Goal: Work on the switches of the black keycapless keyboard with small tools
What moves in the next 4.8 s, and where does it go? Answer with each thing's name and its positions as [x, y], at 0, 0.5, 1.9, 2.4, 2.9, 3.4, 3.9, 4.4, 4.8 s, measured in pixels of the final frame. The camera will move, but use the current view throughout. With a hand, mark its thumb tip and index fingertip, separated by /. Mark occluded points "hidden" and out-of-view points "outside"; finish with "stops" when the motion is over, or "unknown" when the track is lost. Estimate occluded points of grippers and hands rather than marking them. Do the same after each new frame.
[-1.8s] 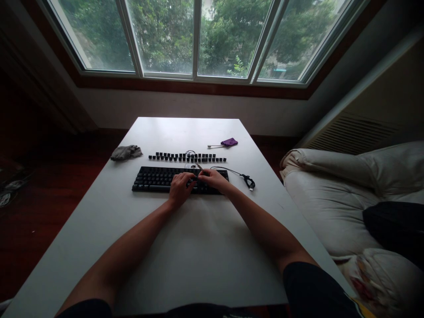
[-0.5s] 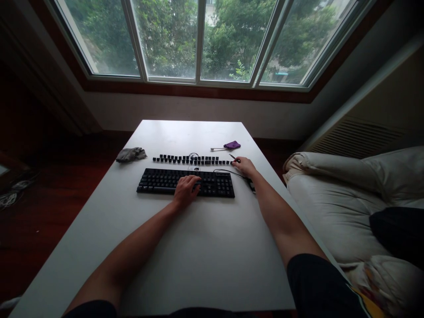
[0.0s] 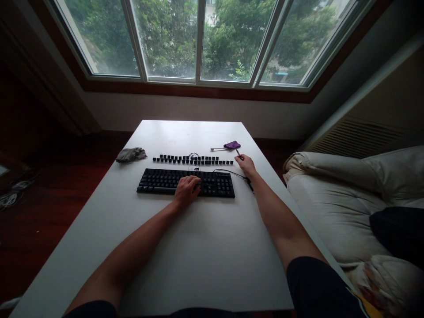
wire keycap puller: [238, 154] [236, 157] [236, 167] [247, 159] [221, 168] [212, 175] [212, 177] [212, 177] [215, 172]
left hand: [199, 187]/[202, 182] [205, 197]/[207, 188] [205, 196]/[206, 190] [205, 195]/[206, 190] [204, 188]/[204, 182] [204, 188]/[205, 185] [204, 188]/[205, 181] [204, 189]/[207, 186] [201, 185]/[201, 181]
right hand: [235, 157]/[236, 159] [233, 159]/[229, 163] [230, 174]/[229, 173] [239, 165]/[236, 166] [215, 173]/[213, 173] [208, 180]/[206, 179] [208, 176]/[210, 178] [207, 176]/[210, 179] [211, 176]/[210, 177]

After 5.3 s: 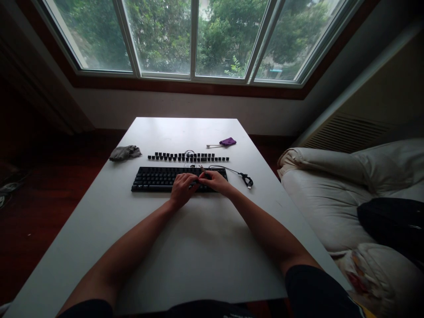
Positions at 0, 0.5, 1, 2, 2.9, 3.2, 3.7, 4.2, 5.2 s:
black keyboard: [180, 179] [180, 179] [180, 179] [182, 180] [187, 204] [186, 204] [182, 206] [197, 207] [207, 197]
wire keycap puller: [203, 170] [237, 149] [234, 152] [222, 164] [237, 179] [237, 178] [181, 193] [150, 183] [175, 202]
left hand: [199, 184]/[198, 180] [196, 184]/[198, 182] [195, 183]/[197, 183] [139, 164]/[141, 163] [139, 179]/[142, 186] [138, 179]/[141, 186] [135, 180]/[146, 187] [148, 178]/[158, 184] [163, 179]/[169, 179]
right hand: [199, 180]/[200, 181] [232, 156]/[235, 158] [233, 159]/[235, 160] [221, 166]/[218, 166] [236, 181]/[235, 182] [235, 181]/[233, 183] [177, 200]/[177, 191] [153, 184]/[150, 185] [176, 207]/[175, 197]

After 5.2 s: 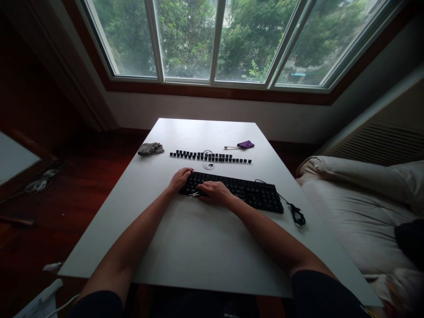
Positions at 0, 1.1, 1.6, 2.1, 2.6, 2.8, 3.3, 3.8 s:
black keyboard: [231, 192] [237, 182] stops
wire keycap puller: [199, 193] [211, 162] [201, 160] [198, 161] [199, 161] [197, 162] [193, 167] [192, 167]
left hand: [190, 172]/[194, 173] [197, 188]/[200, 177] stops
right hand: [201, 198]/[200, 189] [211, 164]/[210, 169] [199, 160]/[197, 159] [197, 162]/[195, 160] [198, 163]/[198, 161] [196, 164]/[196, 162] [193, 171]/[193, 169] [192, 170]/[193, 170]

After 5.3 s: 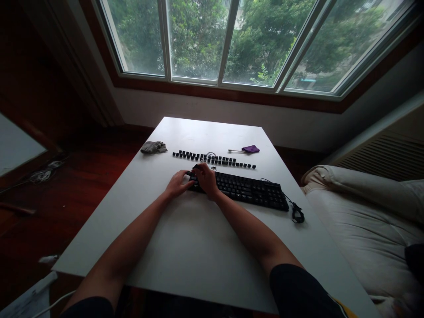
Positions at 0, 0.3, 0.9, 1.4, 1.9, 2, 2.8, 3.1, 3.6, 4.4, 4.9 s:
wire keycap puller: [196, 170] [196, 170] [197, 170] [199, 168] [199, 166] [199, 166] [203, 163] [202, 166] stops
wider black keycap: hidden [188, 175] [181, 168] [170, 158] [170, 156] [170, 156] [169, 155] [169, 155] [169, 155] [171, 157] [175, 158]
left hand: [193, 181]/[192, 173] [188, 174]/[188, 175] [180, 168]/[179, 167] [169, 158]/[169, 156] [167, 155]/[168, 154] [167, 155]/[167, 154] [178, 166]/[179, 164] [194, 181]/[196, 173] [193, 180]/[194, 173] [173, 161]/[172, 155] [176, 162]/[175, 155]
right hand: [196, 169]/[196, 169] [194, 171]/[194, 170] [196, 171]/[195, 170] [199, 171]/[198, 171] [199, 170]/[199, 171] [199, 170]/[199, 170] [203, 165]/[202, 164] [202, 169]/[202, 169] stops

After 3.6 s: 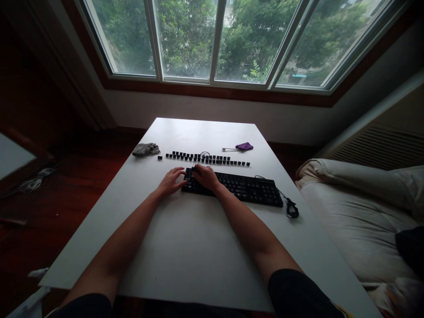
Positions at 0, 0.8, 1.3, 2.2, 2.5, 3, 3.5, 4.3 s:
left hand: [185, 181]/[186, 174] [165, 163]/[164, 156] [168, 163]/[167, 156] [187, 179]/[189, 176] [186, 180]/[187, 177] [185, 177]/[187, 172] stops

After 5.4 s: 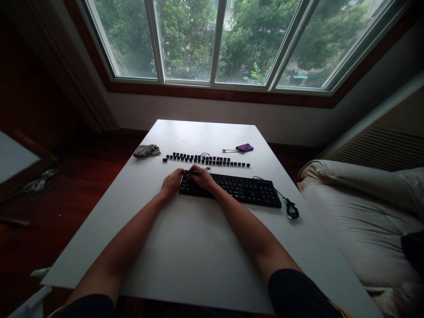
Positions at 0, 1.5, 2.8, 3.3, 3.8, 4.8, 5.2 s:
wire keycap puller: [190, 172] [192, 169] [196, 168] [195, 168] stops
small black keycap: hidden [182, 175] [172, 159] [172, 159] [171, 159] stops
left hand: [181, 176]/[185, 172] [184, 178]/[186, 173] [172, 161]/[174, 159] [172, 162]/[173, 158] [177, 168]/[178, 168] [182, 174]/[187, 172] [186, 178]/[189, 176]
right hand: [189, 175]/[190, 174] [191, 170]/[192, 171] [193, 170]/[194, 169] [193, 171]/[194, 170] [195, 165]/[196, 167] stops

